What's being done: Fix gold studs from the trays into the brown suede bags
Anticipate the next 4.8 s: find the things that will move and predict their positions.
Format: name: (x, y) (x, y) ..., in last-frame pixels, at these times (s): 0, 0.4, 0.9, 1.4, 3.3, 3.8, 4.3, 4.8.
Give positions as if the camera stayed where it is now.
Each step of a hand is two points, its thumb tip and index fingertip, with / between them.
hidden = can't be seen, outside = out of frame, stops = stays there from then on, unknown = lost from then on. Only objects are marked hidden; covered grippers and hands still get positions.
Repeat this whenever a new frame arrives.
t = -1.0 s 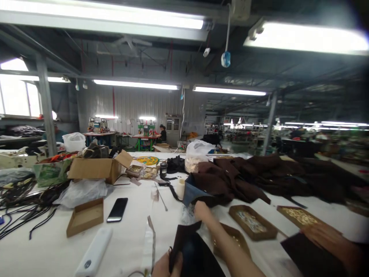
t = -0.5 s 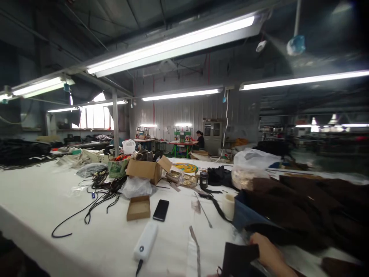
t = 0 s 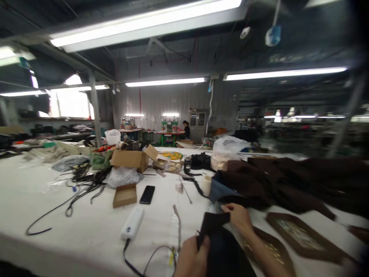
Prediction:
brown suede bag with blue lining: (222, 246) (216, 269) outside outside outside outside outside outside
left hand: (206, 236)/(205, 244) (202, 238)/(201, 256) (198, 264)/(196, 247) (190, 262)/(188, 257) (187, 247)/(185, 237) (189, 261)/(191, 254) (187, 260)/(194, 251) outside
right hand: (224, 204)/(223, 209) (217, 265)/outside (213, 272)/(206, 271) outside/(203, 268) unknown

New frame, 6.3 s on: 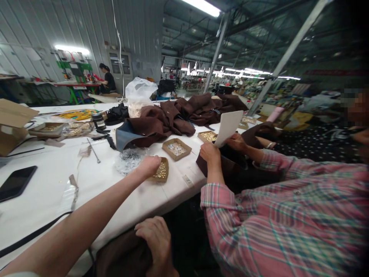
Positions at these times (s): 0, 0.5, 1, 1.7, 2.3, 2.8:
brown suede bag with blue lining: (124, 255) outside outside outside outside outside
small gold stud: hidden hidden (120, 276) outside hidden hidden
left hand: (159, 165)/(159, 164) (137, 239)/(139, 229) (117, 275)/(126, 274) outside outside outside/(63, 236)
right hand: (146, 240)/(138, 239) (158, 259)/(147, 257) outside outside (118, 268)/(101, 271) (142, 200)/(145, 194)

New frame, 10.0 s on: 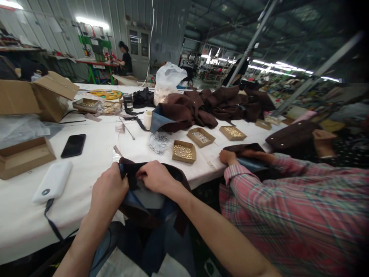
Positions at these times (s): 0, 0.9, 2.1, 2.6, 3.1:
brown suede bag with blue lining: (153, 196) (148, 191) (149, 192) (142, 196) (167, 238)
left hand: (123, 174)/(122, 174) (135, 161)/(131, 160) (131, 177)/(127, 178) (97, 173)/(105, 171) (148, 221)/(157, 200)

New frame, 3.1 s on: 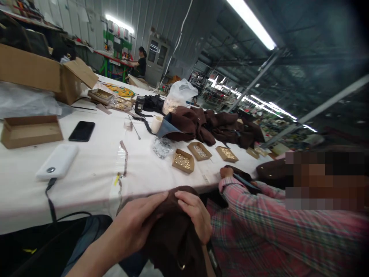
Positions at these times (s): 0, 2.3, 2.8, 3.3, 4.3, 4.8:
brown suede bag with blue lining: (173, 231) hidden hidden (171, 204) (165, 207) (165, 207)

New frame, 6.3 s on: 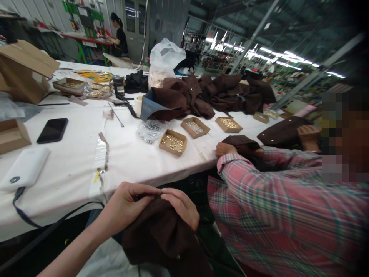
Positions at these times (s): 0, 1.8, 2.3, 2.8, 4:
brown suede bag with blue lining: (161, 235) (140, 193) (142, 176) hidden (133, 165)
left hand: (153, 196)/(163, 194) (135, 179)/(129, 168) (148, 162)/(137, 150) unknown
right hand: (167, 203)/(161, 198) (138, 160)/(137, 159) unknown

